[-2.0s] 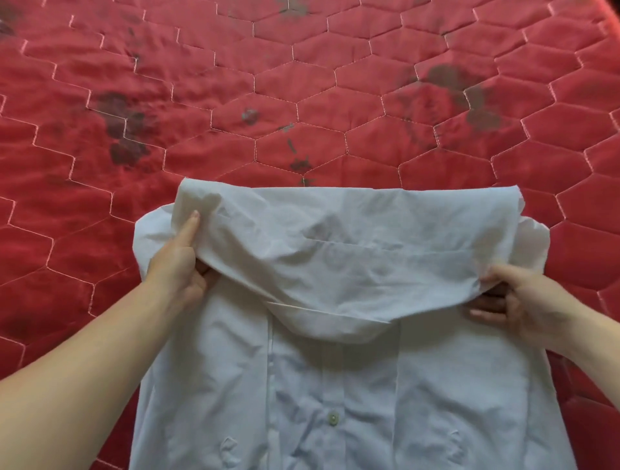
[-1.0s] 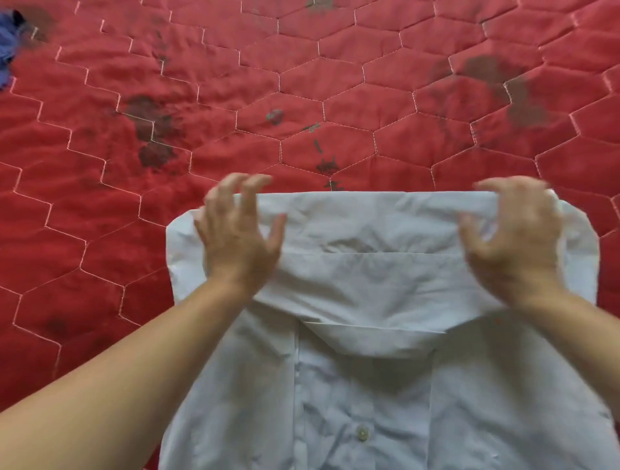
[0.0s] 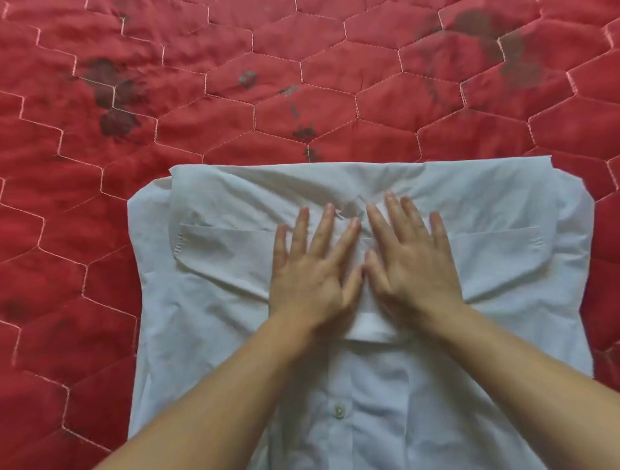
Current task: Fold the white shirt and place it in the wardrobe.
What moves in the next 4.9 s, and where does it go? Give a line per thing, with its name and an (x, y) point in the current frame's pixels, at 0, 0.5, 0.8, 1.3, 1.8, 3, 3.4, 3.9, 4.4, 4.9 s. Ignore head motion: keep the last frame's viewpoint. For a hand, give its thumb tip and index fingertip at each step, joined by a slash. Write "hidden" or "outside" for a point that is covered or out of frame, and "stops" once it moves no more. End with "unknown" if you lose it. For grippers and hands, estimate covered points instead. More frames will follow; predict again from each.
white button-up shirt: (360, 325) (349, 319) (313, 325) (316, 315) (325, 323) (405, 369) (411, 432) (409, 469) outside outside
left hand: (363, 265)/(356, 219) (238, 250)/(212, 203) (174, 219)/(121, 187) (168, 196)/(176, 203) (198, 233)/(191, 233) (326, 365)/(301, 260) (348, 395)/(303, 299) outside/(258, 454) outside outside
right hand: (364, 251)/(366, 205) (427, 248)/(445, 207) (245, 273)/(255, 219) (238, 276)/(256, 232) (237, 277)/(254, 232) (323, 188)/(330, 196) (279, 320)/(270, 277) (301, 469)/(330, 441) outside outside

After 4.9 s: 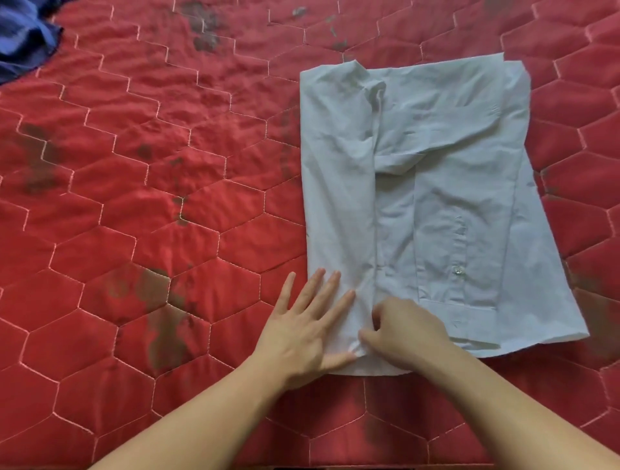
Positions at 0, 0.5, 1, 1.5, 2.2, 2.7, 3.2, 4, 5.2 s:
white button-up shirt: (426, 213) (413, 201) (396, 198) (398, 200) (405, 188) (381, 206) (370, 203) (359, 205) (355, 212)
left hand: (355, 351)/(346, 293) (320, 322)/(327, 257) (340, 283)/(339, 279) (457, 260)/(463, 253) (480, 255)/(475, 255) (475, 237)/(451, 264) (429, 239)/(421, 267) (389, 274)/(398, 276) (362, 315)/(343, 330)
right hand: (363, 321)/(374, 325) (329, 275)/(328, 240) (358, 263)/(357, 234) (499, 251)/(520, 255) (467, 279)/(471, 291) (482, 131)/(490, 144) (449, 79)/(450, 67) (391, 118)/(401, 136) (367, 339)/(365, 297)

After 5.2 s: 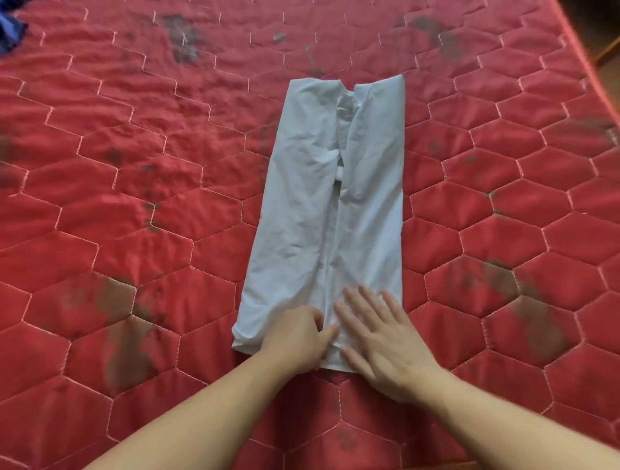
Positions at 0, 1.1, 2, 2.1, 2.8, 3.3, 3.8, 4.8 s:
white button-up shirt: (331, 223) (337, 240) (332, 291) (334, 284) (354, 188) (349, 180) (352, 174) (344, 166)
left hand: (337, 323)/(319, 339) (265, 346)/(236, 318) (251, 395)/(251, 394) (256, 370)/(258, 378) (290, 119)/(294, 133) (313, 122)/(304, 137) (290, 127)/(301, 128) (281, 169)/(257, 161)
right hand: (342, 347)/(340, 305) (384, 378)/(391, 354) (415, 433)/(405, 419) (423, 395)/(414, 384) (429, 139)/(421, 146) (400, 127)/(391, 141) (407, 128)/(388, 130) (392, 194)/(388, 209)

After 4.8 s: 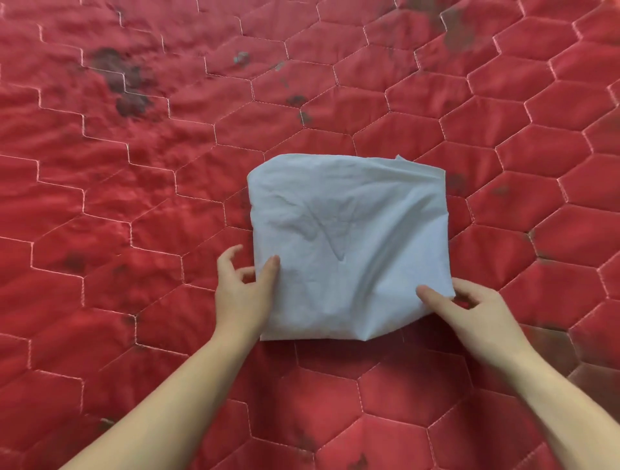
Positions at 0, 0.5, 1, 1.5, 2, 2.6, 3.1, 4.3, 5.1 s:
white button-up shirt: (351, 244) (360, 265) (364, 268) (327, 259) (310, 281) (297, 307) hidden hidden hidden
left hand: (274, 256)/(244, 243) (285, 311)/(274, 313) (310, 334)/(306, 328) (305, 305)/(309, 308) (289, 295)/(300, 303) (283, 355)/(290, 333) unknown
right hand: (419, 286)/(413, 294) (442, 321)/(474, 349) (433, 316)/(439, 313) (351, 337)/(334, 291) (292, 400)/(286, 356) (309, 320)/(309, 323) unknown

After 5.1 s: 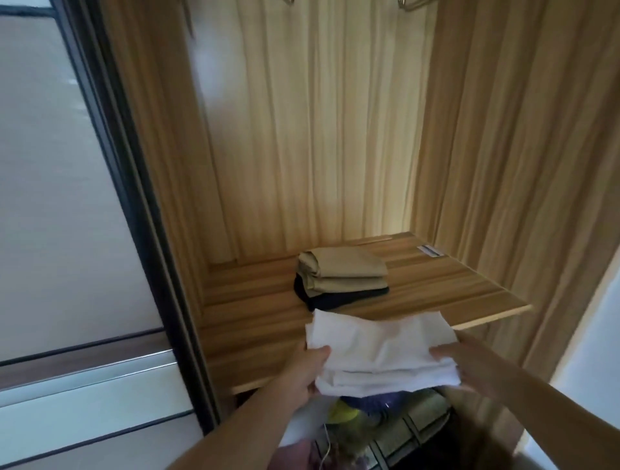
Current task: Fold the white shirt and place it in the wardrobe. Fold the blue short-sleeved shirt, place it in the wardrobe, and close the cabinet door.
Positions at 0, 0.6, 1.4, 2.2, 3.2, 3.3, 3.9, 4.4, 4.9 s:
white button-up shirt: (383, 353) (355, 310) (339, 293) hidden hidden hidden hidden hidden hidden
left hand: (329, 347)/(326, 340) (315, 314)/(312, 310) (398, 304)/(396, 281) unknown
right hand: (433, 358)/(427, 345) (389, 306)/(392, 300) (469, 321)/(478, 294) unknown

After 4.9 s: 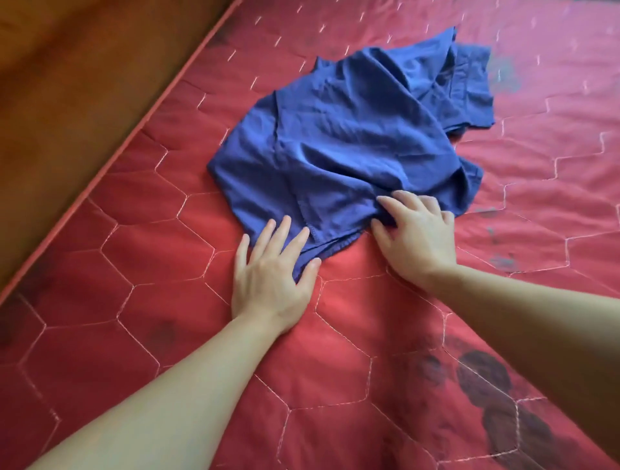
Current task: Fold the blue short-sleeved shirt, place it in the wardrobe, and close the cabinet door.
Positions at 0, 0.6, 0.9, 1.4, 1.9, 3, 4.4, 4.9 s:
blue short-sleeved shirt: (354, 145) (451, 260) hidden hidden hidden hidden hidden hidden
left hand: (316, 257)/(306, 226) (344, 378)/(338, 389) unknown
right hand: (376, 221)/(379, 198) (497, 428)/(538, 440) unknown

